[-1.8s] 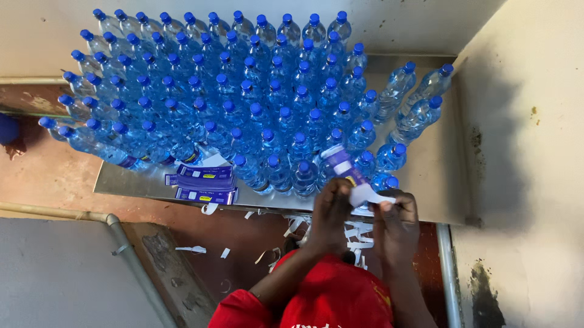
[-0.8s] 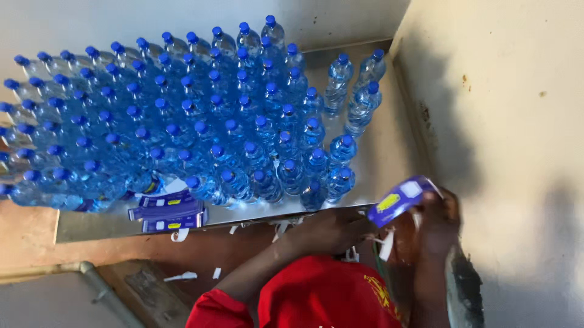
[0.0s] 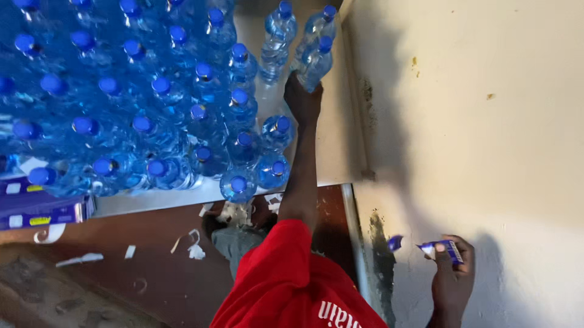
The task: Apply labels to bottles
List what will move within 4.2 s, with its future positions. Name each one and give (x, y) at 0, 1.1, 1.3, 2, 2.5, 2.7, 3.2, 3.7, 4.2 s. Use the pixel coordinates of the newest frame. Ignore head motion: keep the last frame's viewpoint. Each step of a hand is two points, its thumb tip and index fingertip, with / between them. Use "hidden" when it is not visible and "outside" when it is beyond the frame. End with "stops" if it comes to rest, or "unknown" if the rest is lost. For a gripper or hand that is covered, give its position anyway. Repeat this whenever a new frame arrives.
clear water bottle with blue cap: (315, 67) (322, 138) (322, 141) (322, 141) (322, 141) (322, 141) (322, 141) (315, 150) (319, 153)
purple label with yellow logo: (433, 248) (332, 174) (315, 174) (322, 173) (318, 169) (319, 170) (318, 169) (310, 174) (314, 174)
left hand: (324, 80)/(293, 63) (333, 187)/(313, 156) (312, 164)/(302, 162) (298, 161)/(299, 167) (295, 156)/(294, 165) (295, 155)/(295, 164) (298, 155)/(298, 162) (300, 177)/(296, 174) (299, 166)/(293, 169)
right hand: (441, 247)/(446, 242) (335, 175)/(343, 174) (333, 175)/(341, 174) (345, 175)/(350, 176) (342, 165)/(346, 165) (343, 165)/(347, 166) (340, 166)/(345, 168) (331, 170)/(333, 166) (314, 153)/(326, 153)

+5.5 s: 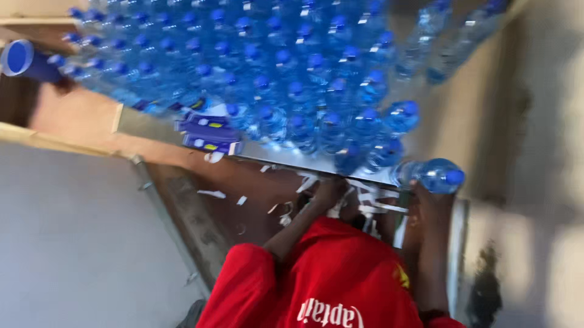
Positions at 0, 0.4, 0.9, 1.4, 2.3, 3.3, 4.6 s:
clear water bottle with blue cap: (431, 175) (419, 150) stops
purple label with yellow logo: hidden hidden (209, 129) (203, 121) (289, 177) (320, 152) (370, 187)
left hand: (349, 183)/(348, 194) (234, 127)/(230, 118) (232, 118)/(231, 121) (198, 132)/(190, 117) (280, 169)/(283, 178) (292, 144)/(298, 148) (361, 182)/(364, 181)
right hand: (406, 179)/(437, 172) (396, 152)/(437, 142) (442, 191)/(460, 189) (286, 161)/(295, 137) (315, 164)/(314, 165) (340, 189)/(350, 189) (365, 192)/(366, 187)

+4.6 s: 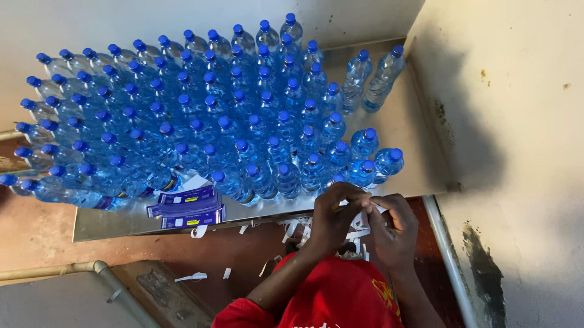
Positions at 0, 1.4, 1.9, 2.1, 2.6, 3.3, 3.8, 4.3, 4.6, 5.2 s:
clear water bottle with blue cap: (383, 79) (383, 79) (383, 79) (383, 79) (383, 79) (383, 79) (401, 78) (419, 162) stops
purple label with yellow logo: (372, 204) (400, 216) (557, 211) (562, 225) (433, 181) (577, 196) (566, 253) (532, 212) (444, 193) (424, 187)
left hand: (365, 203)/(365, 201) (398, 201)/(398, 201) (364, 234)/(360, 227) (414, 242)/(412, 208) (421, 185)/(416, 177) (423, 89)/(384, 87) (411, 87)/(393, 84) (432, 159)/(412, 155) (446, 209)/(419, 187) (405, 173)/(402, 183)
right hand: (370, 211)/(368, 206) (405, 209)/(400, 203) outside (526, 229)/(528, 227) (435, 225)/(475, 193) outside outside (574, 232)/outside (471, 203)/(476, 206) (451, 188)/(451, 189)

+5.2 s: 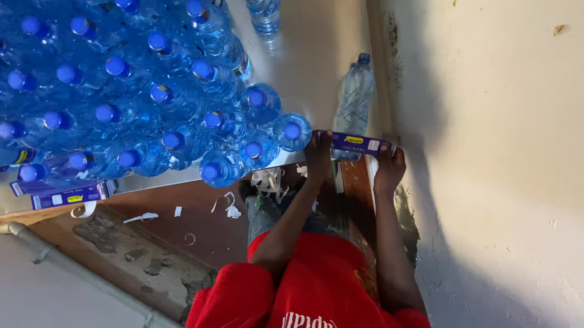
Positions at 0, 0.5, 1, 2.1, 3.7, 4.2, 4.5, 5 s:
clear water bottle with blue cap: (353, 107) (353, 107) (353, 107) (349, 124) (287, 86) (282, 83) stops
purple label with yellow logo: (354, 142) (355, 138) (355, 140) (342, 156) hidden hidden hidden hidden
purple label with yellow logo: hidden hidden hidden hidden hidden hidden (40, 181) (33, 212)
left hand: (332, 125)/(330, 137) (333, 122)/(329, 137) (338, 125)/(336, 137) (335, 157)/(330, 140) (81, 177)/(68, 170) (72, 164)/(73, 162) (52, 176)/(51, 175) (36, 217)/(27, 208)
right hand: (384, 142)/(385, 144) (385, 139)/(383, 141) (380, 137)/(378, 140) (342, 124)/(364, 125) (300, 88)/(290, 70) (351, 145)/(369, 125) unknown

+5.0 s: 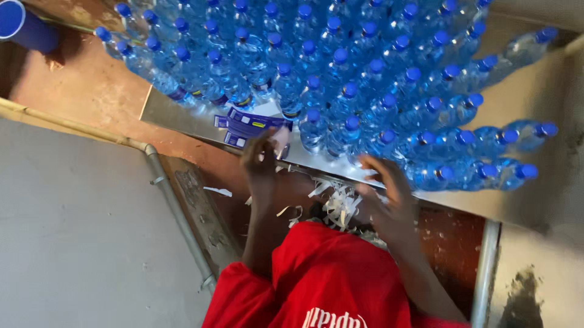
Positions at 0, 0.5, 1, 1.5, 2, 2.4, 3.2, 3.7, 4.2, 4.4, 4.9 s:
purple label with yellow logo: (276, 142) (374, 196) (404, 202) (405, 196) (404, 202) (400, 211) (421, 201) (417, 207) (428, 194) (419, 206) (410, 225)
left hand: (275, 146)/(275, 138) (371, 180)/(371, 182) (411, 189)/(415, 190) (405, 181)/(407, 184) (409, 182)/(411, 188) (416, 183)/(418, 190) (405, 200)/(407, 186) (417, 197)/(416, 194) (427, 205)/(416, 184) (420, 191)/(420, 183) (431, 207)/(432, 213)
right hand: (364, 188)/(368, 163) (401, 189)/(391, 187) (414, 197)/(409, 198) (411, 199)/(403, 202) (437, 190)/(433, 192) (432, 194)/(430, 194) (425, 218)/(442, 192) (431, 217)/(432, 214) (433, 204)/(427, 206) (446, 207)/(442, 207) (446, 209)/(442, 211)

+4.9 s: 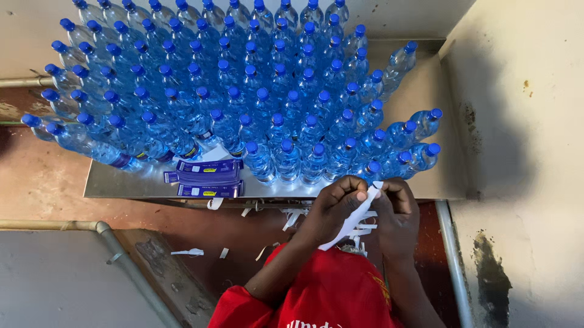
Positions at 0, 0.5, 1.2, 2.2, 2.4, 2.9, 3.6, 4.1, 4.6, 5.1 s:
clear water bottle with blue cap: (399, 67) (399, 67) (399, 67) (399, 67) (399, 67) (399, 67) (399, 67) (403, 59) (403, 57) (425, 29)
purple label with yellow logo: (356, 217) (366, 188) (336, 156) (383, 199) (447, 208) (475, 214) (466, 139) (483, 114) (509, 113) (516, 116)
left hand: (366, 195)/(369, 201) (361, 192)/(358, 197) (326, 145)/(326, 145) (356, 182)/(356, 185) (330, 204)/(325, 209) (432, 204)/(431, 190) (476, 120)/(495, 84) (432, 47)/(398, 33) (423, 61)/(398, 44) (462, 46)/(431, 14)
right hand: (379, 194)/(378, 197) (369, 198)/(387, 182) (363, 249)/(373, 239) (395, 210)/(397, 206) (494, 218)/(503, 218) (436, 211)/(445, 190) (480, 124)/(512, 83) (504, 99)/(508, 91) (549, 110)/(561, 117) (555, 119)/(569, 125)

